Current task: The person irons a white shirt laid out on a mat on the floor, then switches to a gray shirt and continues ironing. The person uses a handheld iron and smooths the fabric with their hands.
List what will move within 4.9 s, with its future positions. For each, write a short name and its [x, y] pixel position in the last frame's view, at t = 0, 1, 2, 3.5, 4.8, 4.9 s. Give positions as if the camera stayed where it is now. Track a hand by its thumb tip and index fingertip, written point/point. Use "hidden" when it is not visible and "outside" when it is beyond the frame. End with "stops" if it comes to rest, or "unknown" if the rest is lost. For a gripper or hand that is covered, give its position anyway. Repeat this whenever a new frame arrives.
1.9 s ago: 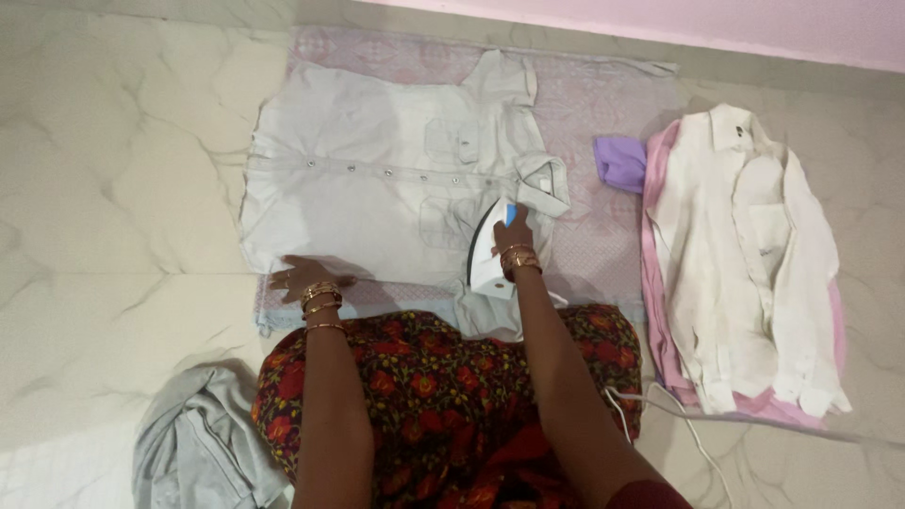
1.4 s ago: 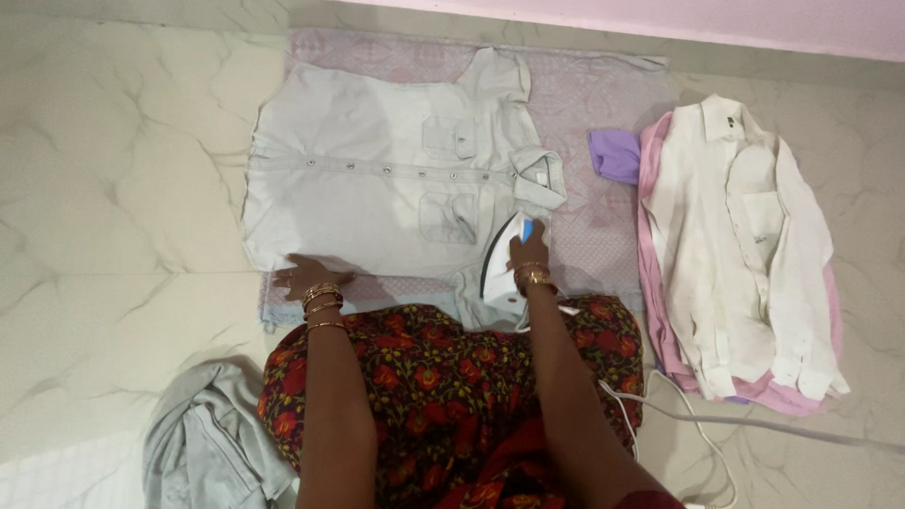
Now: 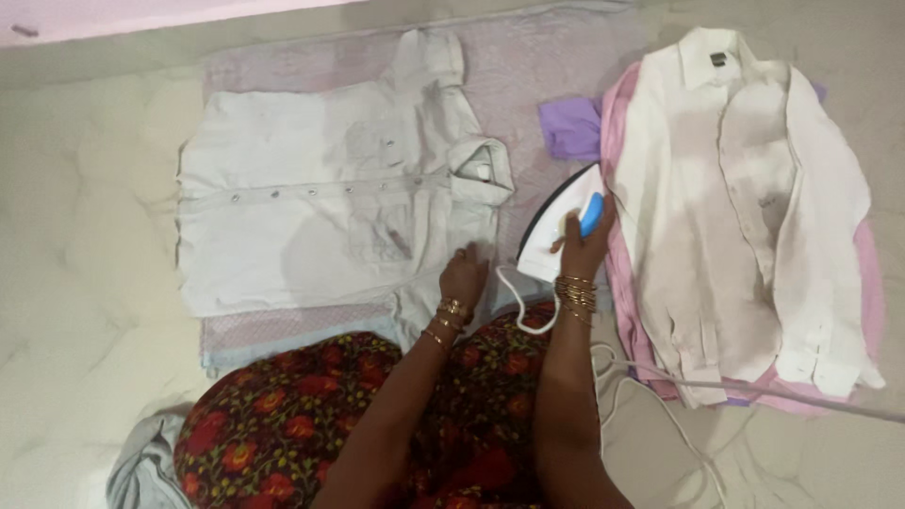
white and blue electric iron: [563, 226] [566, 221] [565, 229] [463, 258] [446, 281] [443, 275]
left hand: [486, 263]/[472, 248] [487, 212]/[471, 214] [485, 322]/[465, 298] [427, 342]/[429, 321] [434, 346]/[431, 348] [433, 346]/[432, 349]
right hand: [572, 215]/[607, 194] [570, 210]/[604, 190] [569, 217]/[602, 196] [455, 245]/[467, 208] [439, 265]/[442, 232] [437, 259]/[440, 227]

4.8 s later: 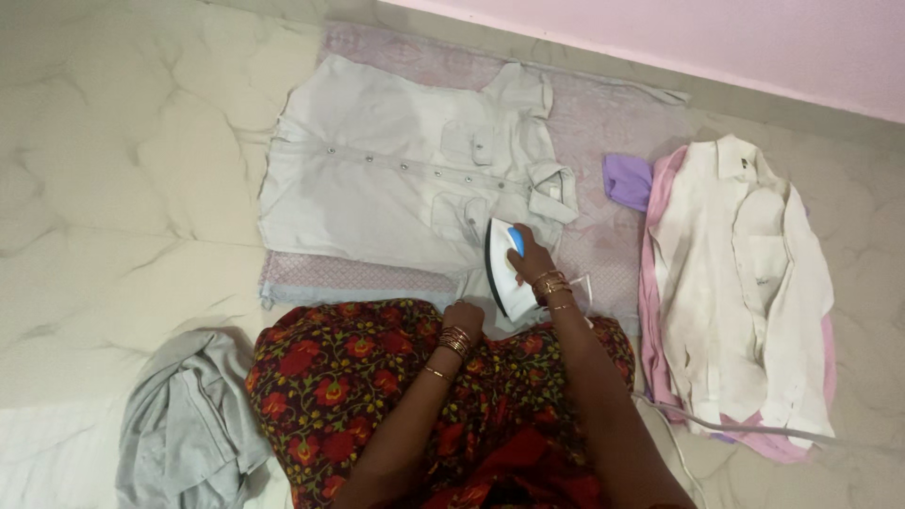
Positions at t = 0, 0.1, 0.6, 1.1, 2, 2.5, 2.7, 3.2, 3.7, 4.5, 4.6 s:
white and blue electric iron: [511, 267] [509, 262] [510, 228] [515, 270] [534, 245] [550, 263] [549, 262] [522, 270] [488, 255] [511, 278] [514, 278]
left hand: [474, 323]/[470, 325] [474, 323]/[471, 325] [473, 323]/[472, 322] [476, 324]/[475, 321] [476, 323]/[474, 321] [475, 319]/[472, 308] [469, 308]/[457, 307] [465, 310]/[457, 310] stops
right hand: [511, 251]/[517, 225] [511, 245]/[517, 220] [513, 211]/[522, 187] [520, 249]/[537, 229] [542, 223]/[558, 206] [563, 236]/[582, 223] [559, 238]/[579, 222] [527, 250]/[551, 233] [494, 256]/[496, 229] [514, 283]/[500, 267] [515, 279]/[504, 263]

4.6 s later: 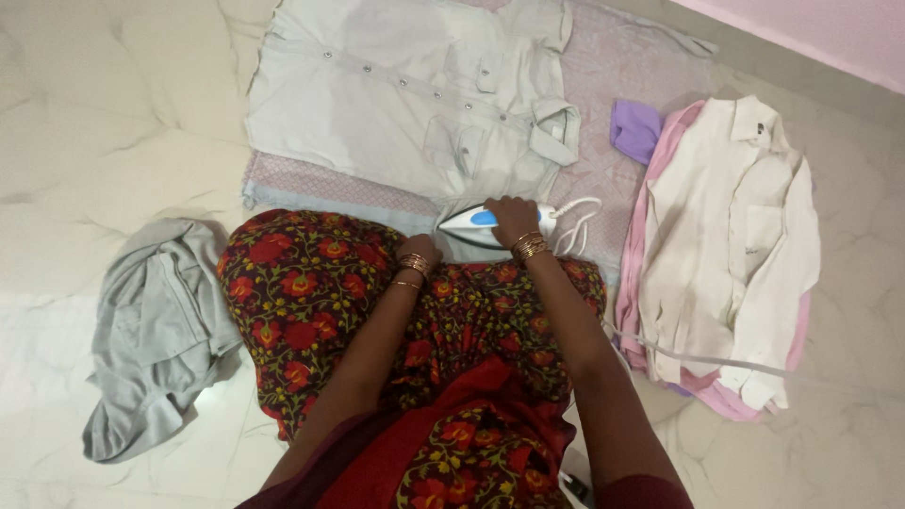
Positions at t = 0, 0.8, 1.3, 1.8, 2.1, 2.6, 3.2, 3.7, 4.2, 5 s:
white and blue electric iron: [495, 223] [508, 229] [515, 239] [537, 238] [510, 242] [537, 236] [519, 235] [538, 232] [506, 228] [508, 250]
left hand: [439, 253]/[430, 250] [433, 241]/[421, 241] [432, 239]/[422, 241] [432, 235]/[423, 239] [432, 235]/[424, 238] [445, 238]/[432, 250] [442, 249]/[433, 251] [447, 235]/[433, 235] [448, 224]/[439, 222] [443, 219]/[441, 220]
right hand: [496, 224]/[488, 207] [509, 232]/[505, 213] [518, 246]/[504, 231] [537, 249]/[523, 233] [512, 252]/[498, 234] [538, 240]/[536, 222] [518, 241]/[517, 219] [536, 236]/[535, 215] [507, 235]/[501, 216] [510, 266]/[498, 246]

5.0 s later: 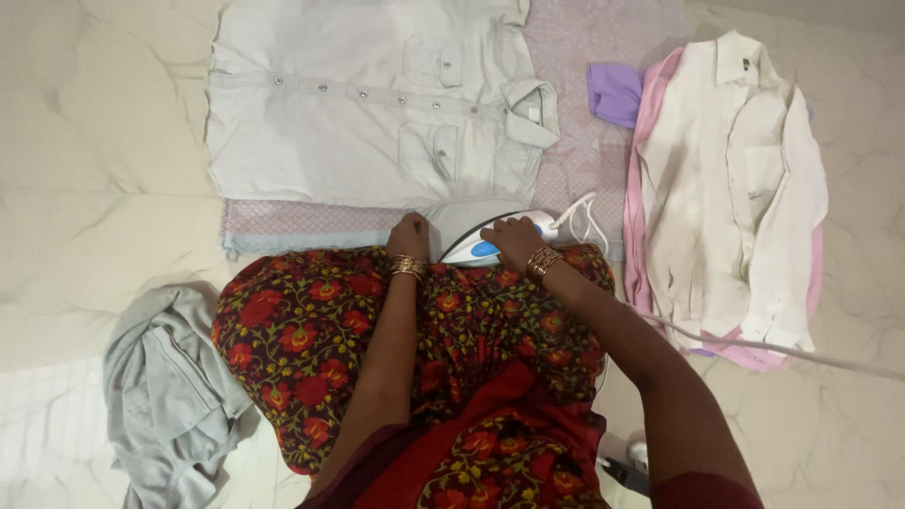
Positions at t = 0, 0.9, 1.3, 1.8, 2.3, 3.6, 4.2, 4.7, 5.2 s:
white and blue electric iron: [496, 239] [518, 218] [512, 232] [588, 180] [623, 153] [620, 168] stops
left hand: [425, 221]/[423, 223] [439, 233]/[427, 229] [438, 234]/[424, 236] [445, 250]/[422, 249] [445, 248]/[421, 250] [447, 245]/[428, 246] [448, 235]/[434, 233] [446, 227]/[448, 222] [409, 221]/[397, 210]
right hand: [502, 254]/[486, 237] [517, 220]/[520, 199] [516, 244]/[503, 222] [594, 195]/[607, 185] [628, 170]/[646, 167] [613, 174]/[656, 176] [535, 199]/[557, 179] [464, 255]/[465, 203] [490, 219]/[487, 206]

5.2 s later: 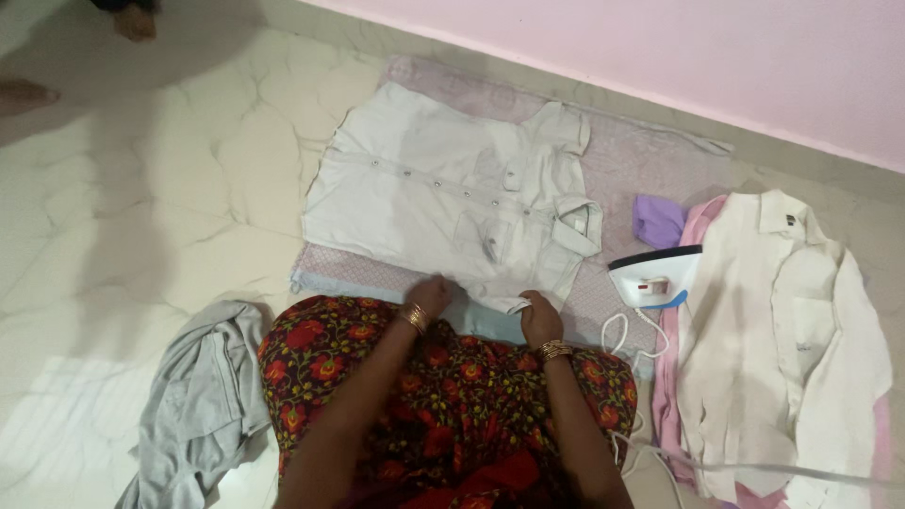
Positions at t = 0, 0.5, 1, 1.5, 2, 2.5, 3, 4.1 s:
light gray short-sleeved shirt: [448, 191] [444, 193] [443, 197] [444, 219] [445, 228] [438, 234] stops
left hand: [451, 296]/[444, 285] [378, 251]/[376, 239] [325, 230]/[327, 227] [316, 262]/[313, 263] [315, 284]/[300, 276] [421, 276]/[418, 268] [464, 283]/[462, 256] [471, 279]/[466, 267]
right hand: [525, 306]/[524, 294] [510, 326]/[512, 295] [520, 331]/[521, 317] [521, 357]/[522, 350] [511, 360]/[515, 347] [486, 316]/[476, 312] [546, 230]/[541, 226] [553, 181]/[569, 173]

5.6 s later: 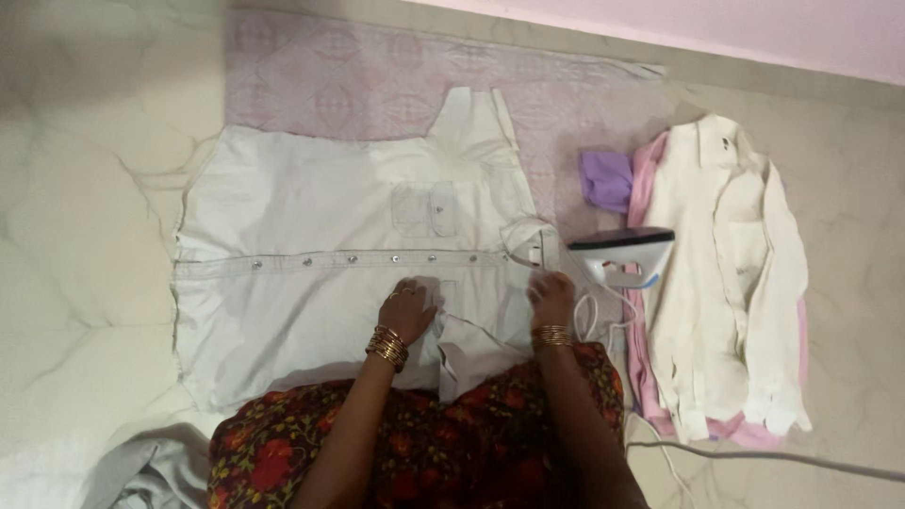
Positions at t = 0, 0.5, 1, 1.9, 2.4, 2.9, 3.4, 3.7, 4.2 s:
white and blue electric iron: [624, 259] [625, 260] [558, 195] [478, 136] [492, 174] [492, 167] [482, 154] [488, 137] [504, 190]
right hand: [557, 276]/[558, 269] [628, 266]/[660, 269] [568, 194]/[588, 179] [478, 116]/[494, 94] [491, 152]/[509, 129] [490, 147]/[502, 122] [486, 130]/[502, 111] [501, 114]/[515, 100] [505, 176]/[521, 145]

